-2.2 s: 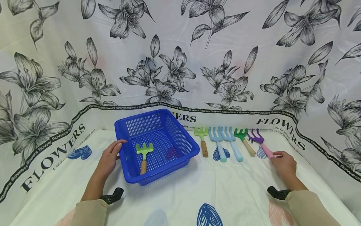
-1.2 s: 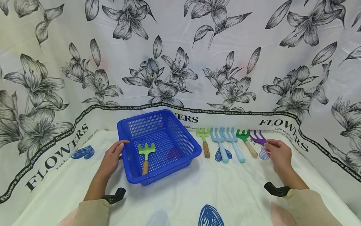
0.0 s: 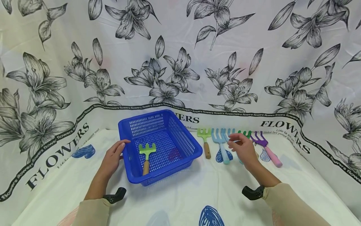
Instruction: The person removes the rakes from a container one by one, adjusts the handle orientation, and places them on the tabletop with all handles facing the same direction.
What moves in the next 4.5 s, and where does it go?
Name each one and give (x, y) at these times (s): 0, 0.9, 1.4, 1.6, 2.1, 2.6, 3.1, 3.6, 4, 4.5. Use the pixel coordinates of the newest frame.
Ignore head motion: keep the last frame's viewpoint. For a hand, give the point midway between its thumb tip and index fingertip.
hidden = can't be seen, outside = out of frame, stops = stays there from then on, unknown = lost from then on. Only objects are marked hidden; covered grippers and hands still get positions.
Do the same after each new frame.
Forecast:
right hand: (225, 139) (202, 141) (189, 142) (184, 142) (172, 142) (160, 146) (147, 148) (143, 152) (141, 153) (136, 155)

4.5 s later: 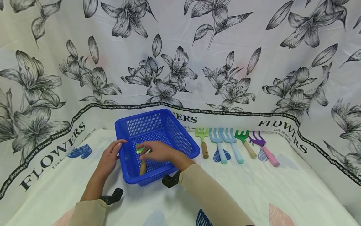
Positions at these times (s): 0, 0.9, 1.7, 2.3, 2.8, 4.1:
light green rake with wooden handle: (144, 158) (144, 157) (145, 155) (146, 152) (147, 150) (150, 152)
right hand: (133, 155) (134, 167) (140, 168) (137, 159) (140, 153) (150, 144)

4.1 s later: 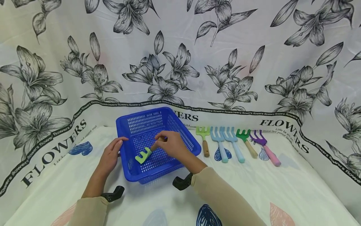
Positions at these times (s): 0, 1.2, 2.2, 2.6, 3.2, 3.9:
light green rake with wooden handle: (151, 150) (172, 140) (208, 132) (221, 134) (244, 138) (265, 139)
right hand: (151, 142) (182, 136) (222, 131) (234, 136) (254, 142) (272, 144)

